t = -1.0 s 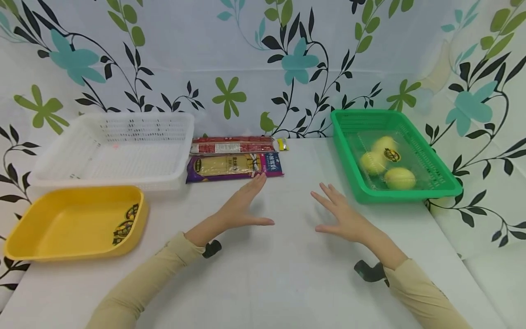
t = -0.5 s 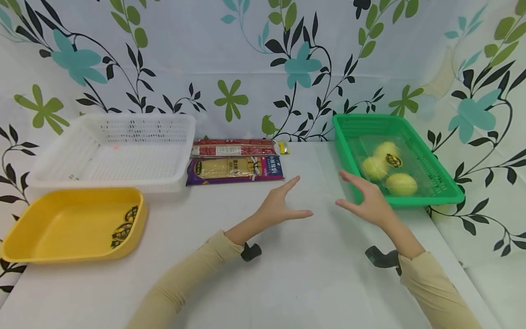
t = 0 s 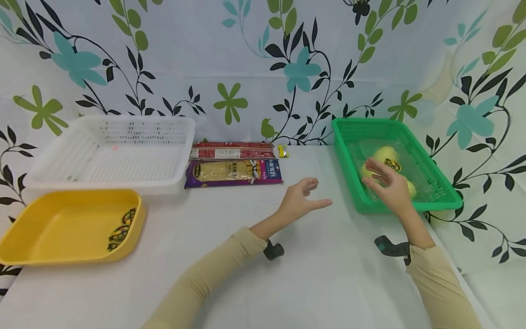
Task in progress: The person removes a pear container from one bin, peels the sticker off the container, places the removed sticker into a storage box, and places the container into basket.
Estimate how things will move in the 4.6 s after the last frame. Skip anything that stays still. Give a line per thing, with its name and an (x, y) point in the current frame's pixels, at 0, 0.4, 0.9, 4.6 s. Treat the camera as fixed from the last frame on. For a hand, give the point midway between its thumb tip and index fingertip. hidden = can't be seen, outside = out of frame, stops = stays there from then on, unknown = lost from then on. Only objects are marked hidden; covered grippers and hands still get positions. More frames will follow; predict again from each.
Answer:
left hand: (320, 190) (330, 188) (344, 193) (355, 188)
right hand: (361, 170) (386, 164) (411, 163) (407, 185)

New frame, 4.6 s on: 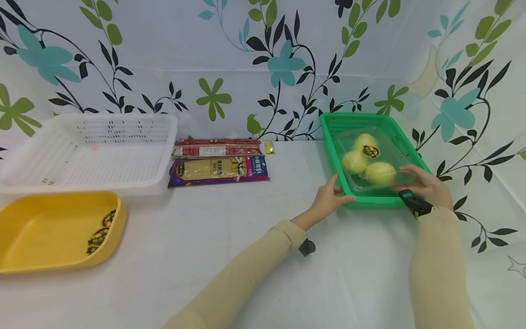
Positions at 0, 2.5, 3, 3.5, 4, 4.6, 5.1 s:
clear plastic container of pears: (369, 158) (325, 164) (298, 181) (279, 190) (258, 193) (250, 206) (247, 213)
black and yellow sticker with white back: (371, 151) (332, 150) (304, 173) (281, 180) (260, 182) (250, 196) (248, 202)
left hand: (341, 185) (242, 170) (240, 172) (230, 188) (210, 197) (202, 216) (199, 220)
right hand: (392, 179) (359, 159) (331, 167) (315, 166) (294, 175) (288, 189) (284, 195)

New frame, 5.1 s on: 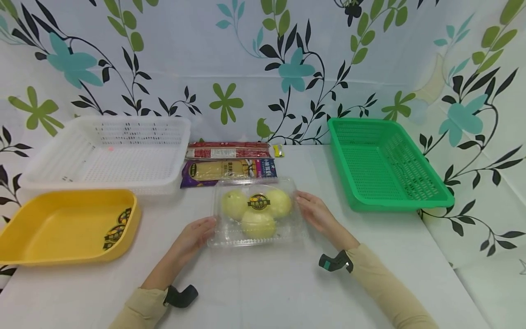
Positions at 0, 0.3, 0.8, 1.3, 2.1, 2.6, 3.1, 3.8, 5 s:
left hand: (212, 218) (213, 220) (208, 234) stops
right hand: (294, 196) (293, 198) (296, 203) (298, 215) (301, 224) (301, 203) (262, 196) (252, 203) (252, 207)

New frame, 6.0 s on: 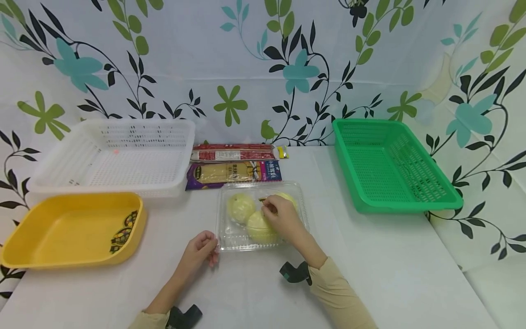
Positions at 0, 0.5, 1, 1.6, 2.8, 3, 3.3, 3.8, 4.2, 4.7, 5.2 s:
black and yellow sticker with white back: (268, 205) (270, 203) (273, 202) (274, 200) (278, 200) (279, 200) (279, 200) (273, 199) (259, 200) (241, 195) (210, 196)
left hand: (214, 242) (214, 241) (214, 241) (214, 241) (214, 242) (214, 242) (214, 242) (214, 241) (208, 237) (184, 236) (143, 237)
right hand: (259, 208) (263, 207) (268, 202) (275, 203) (285, 201) (286, 200) (286, 199) (280, 198) (266, 197) (248, 193) (218, 193)

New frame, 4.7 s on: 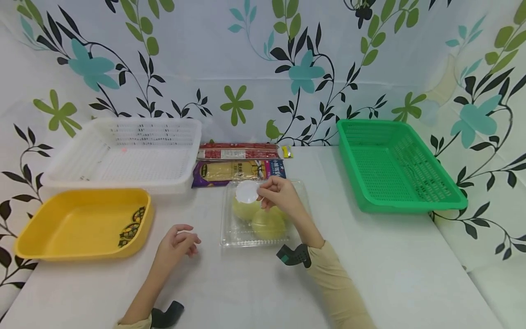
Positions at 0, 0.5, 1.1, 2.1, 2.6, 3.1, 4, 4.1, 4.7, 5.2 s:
black and yellow sticker with white back: (247, 192) (217, 192) (179, 196) (135, 202) (125, 210) (118, 212) (114, 219) (115, 219) (124, 232) (124, 232)
left hand: (191, 231) (151, 232) (107, 249) (99, 255) stops
right hand: (254, 190) (225, 190) (188, 194) (146, 202) (134, 211) (128, 214) (119, 220) (119, 220) (115, 218) (120, 204)

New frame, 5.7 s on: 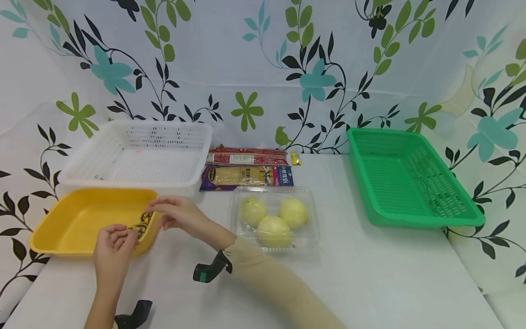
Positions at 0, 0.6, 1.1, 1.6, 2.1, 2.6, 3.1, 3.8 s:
left hand: (127, 229) (173, 209) (201, 203) (216, 210) (226, 215) (224, 216) stops
right hand: (147, 206) (211, 197) (279, 188) (315, 205) (317, 210) (314, 215) (312, 218) (312, 220)

